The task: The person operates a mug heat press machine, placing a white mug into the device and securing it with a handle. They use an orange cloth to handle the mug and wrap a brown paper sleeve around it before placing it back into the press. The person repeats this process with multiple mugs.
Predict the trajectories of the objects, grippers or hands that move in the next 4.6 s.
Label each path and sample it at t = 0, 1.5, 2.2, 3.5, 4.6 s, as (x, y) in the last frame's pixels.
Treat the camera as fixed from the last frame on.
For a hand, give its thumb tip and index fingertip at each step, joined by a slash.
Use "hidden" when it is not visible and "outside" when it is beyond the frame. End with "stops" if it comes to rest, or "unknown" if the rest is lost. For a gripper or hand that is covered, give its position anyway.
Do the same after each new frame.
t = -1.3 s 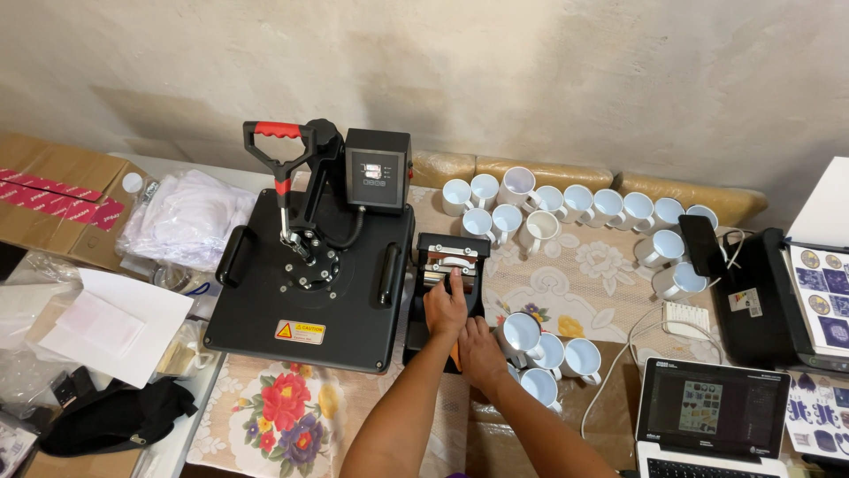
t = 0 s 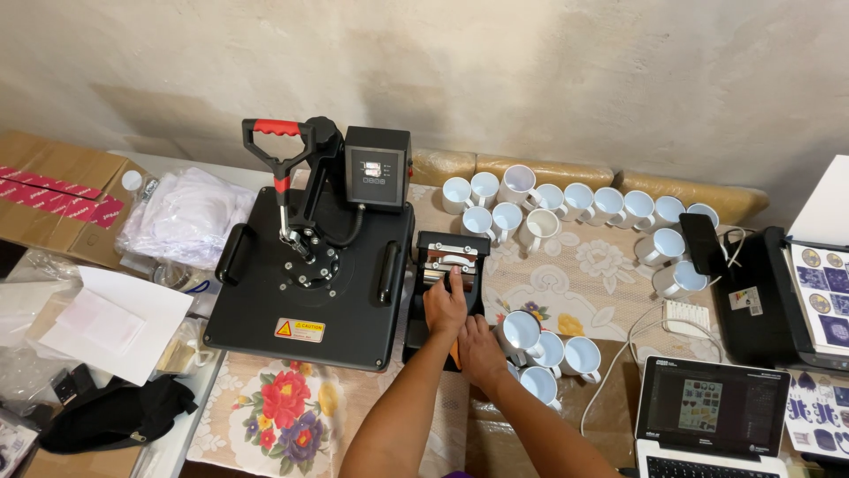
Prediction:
orange cloth: (455, 352) (484, 237) (455, 271) (564, 304) (583, 391)
white mug: (455, 262) (455, 262) hidden (549, 288) (548, 385)
brown paper sleeve: (436, 259) (436, 259) hidden (527, 283) (509, 273)
black mug press handle: (448, 285) (438, 395) (438, 397) (427, 401) (430, 399)
left hand: (454, 266)/(458, 288) (433, 427)/(452, 415) (439, 430)/(450, 426) (432, 439)/(433, 434) (462, 451)/(451, 448)
right hand: (465, 356)/(462, 328) (496, 254)/(493, 242) (446, 272)/(455, 261) (573, 298)/(574, 288) (576, 405)/(584, 377)

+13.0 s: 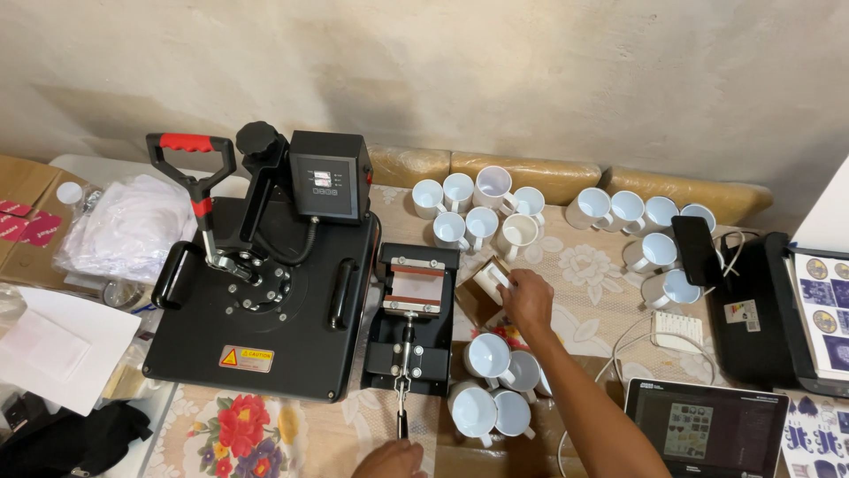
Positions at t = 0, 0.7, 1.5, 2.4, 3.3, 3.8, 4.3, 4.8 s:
white mug: (494, 280) (537, 293) (490, 307) (457, 323) (453, 381) (449, 380) (447, 376) (442, 381)
brown paper sleeve: (480, 295) (494, 255) (453, 313) (448, 334) (441, 382) (443, 383) (444, 388) (444, 394)
black mug press handle: (402, 426) (396, 449) stops
left hand: outside/(413, 473) (455, 345)/(439, 310) (460, 327)/(453, 314) (455, 358)/(457, 351) (439, 374)/(461, 344) (446, 382)/(456, 340) (459, 392)/(453, 337) (463, 405)/(453, 341)
right hand: (501, 287)/(512, 290) (570, 319)/(578, 313) (506, 334)/(519, 333) (470, 358)/(486, 353) (457, 382)/(494, 400) (456, 398)/(477, 371) (478, 379)/(484, 373) (475, 382)/(481, 376)

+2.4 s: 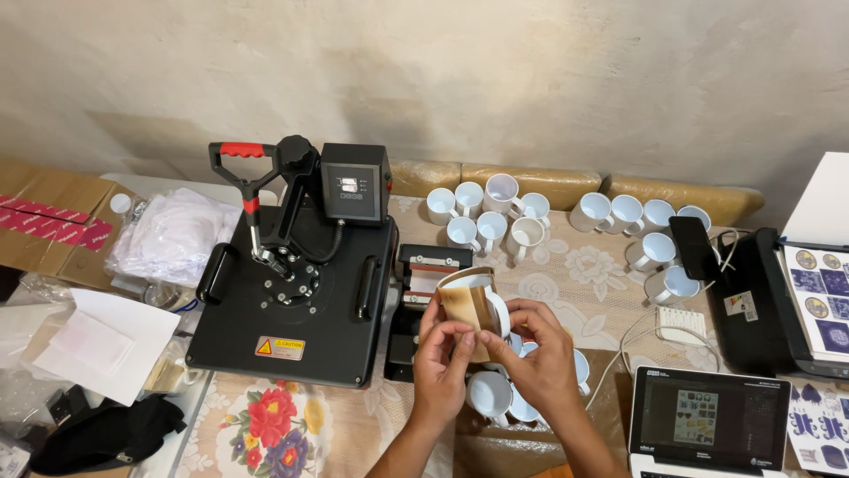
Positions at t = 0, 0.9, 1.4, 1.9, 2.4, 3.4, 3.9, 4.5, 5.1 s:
white mug: (471, 305) (469, 357) (466, 356) (464, 352) (460, 353) (464, 348) (460, 343) (459, 337) (531, 325)
brown paper sleeve: (463, 316) (458, 359) (460, 360) (461, 363) (462, 365) (465, 358) (463, 355) (464, 351) (528, 340)
left hand: (470, 336)/(471, 332) (455, 353)/(475, 329) (462, 360)/(470, 325) (475, 366)/(467, 320) (480, 370)/(468, 319) (490, 372)/(471, 312) (496, 370)/(465, 305) (498, 368)/(460, 301) (413, 256)/(373, 227)
right hand: (484, 335)/(498, 332) (474, 352)/(507, 367) (473, 368)/(490, 345) (492, 351)/(497, 347) (489, 353)/(495, 348) (489, 345)/(503, 348) (486, 337)/(496, 342) (477, 356)/(506, 342) (543, 341)/(566, 344)

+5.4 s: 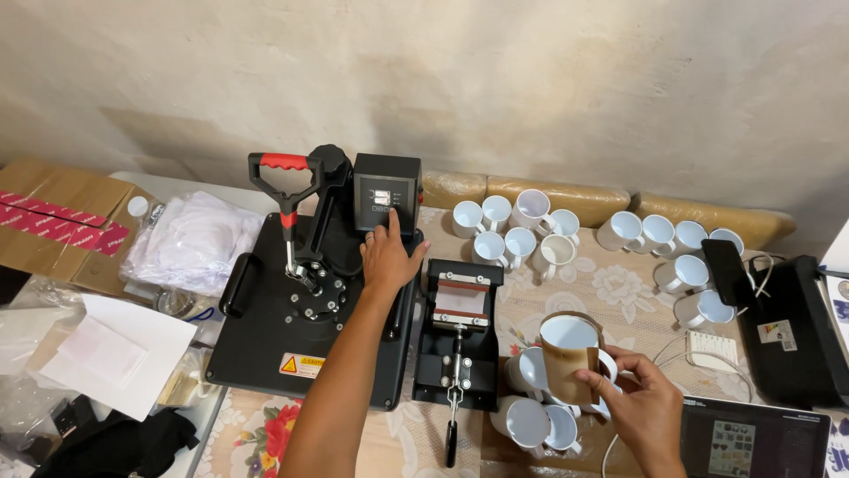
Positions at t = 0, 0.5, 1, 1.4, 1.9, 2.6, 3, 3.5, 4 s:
white mug: (572, 355) (571, 340) (539, 297) (506, 303) (500, 308) (497, 307) (496, 309) (493, 308) (485, 303)
brown paper sleeve: (570, 372) (570, 354) (532, 303) (505, 314) (498, 317) (496, 318) (495, 319) (492, 318) (481, 310)
left hand: (428, 241)/(391, 208) (425, 255)/(399, 219) (430, 428)/(424, 416) (459, 476)/(436, 440) (465, 474)/(443, 442) (464, 475)/(447, 453) stops
right hand: (584, 373)/(607, 378) (579, 357)/(606, 365) (541, 312)/(555, 302) (520, 319)/(522, 304) (510, 323)/(515, 309) (507, 322)/(511, 311) (507, 323)/(510, 311) (503, 321)/(506, 309) (491, 314)/(498, 306)

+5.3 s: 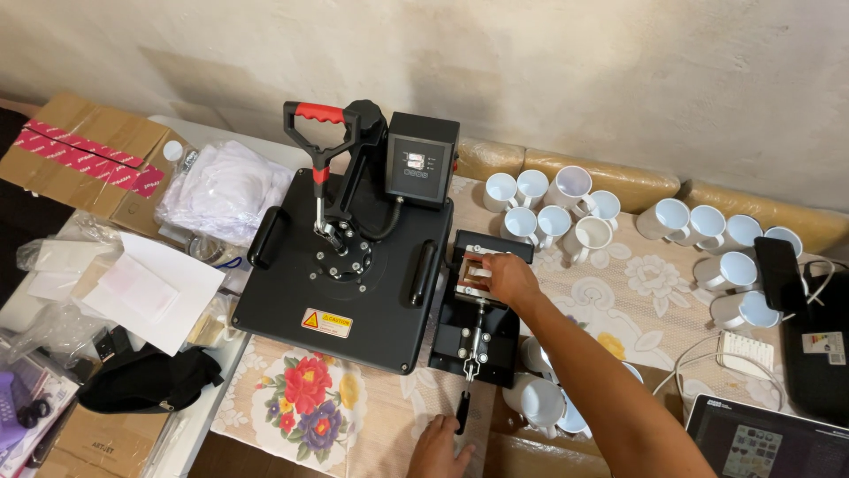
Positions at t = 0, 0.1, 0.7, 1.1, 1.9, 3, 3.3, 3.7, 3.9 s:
orange cloth: hidden hidden hidden hidden outside (515, 425) (486, 404) (483, 352) (479, 349)
black mug press handle: (462, 412) (463, 412) (460, 431) (473, 322) (474, 289) (475, 286) stops
left hand: (473, 445)/(460, 428) (474, 446)/(461, 427) (465, 470)/(451, 453) (492, 340)/(476, 320) (484, 282)/(476, 281) (484, 278)/(478, 277) (487, 274)/(480, 275) stops
right hand: (485, 280)/(489, 273) (485, 279)/(488, 273) (484, 278)/(485, 260) (535, 287)/(538, 266) (506, 477)/(502, 446) unknown

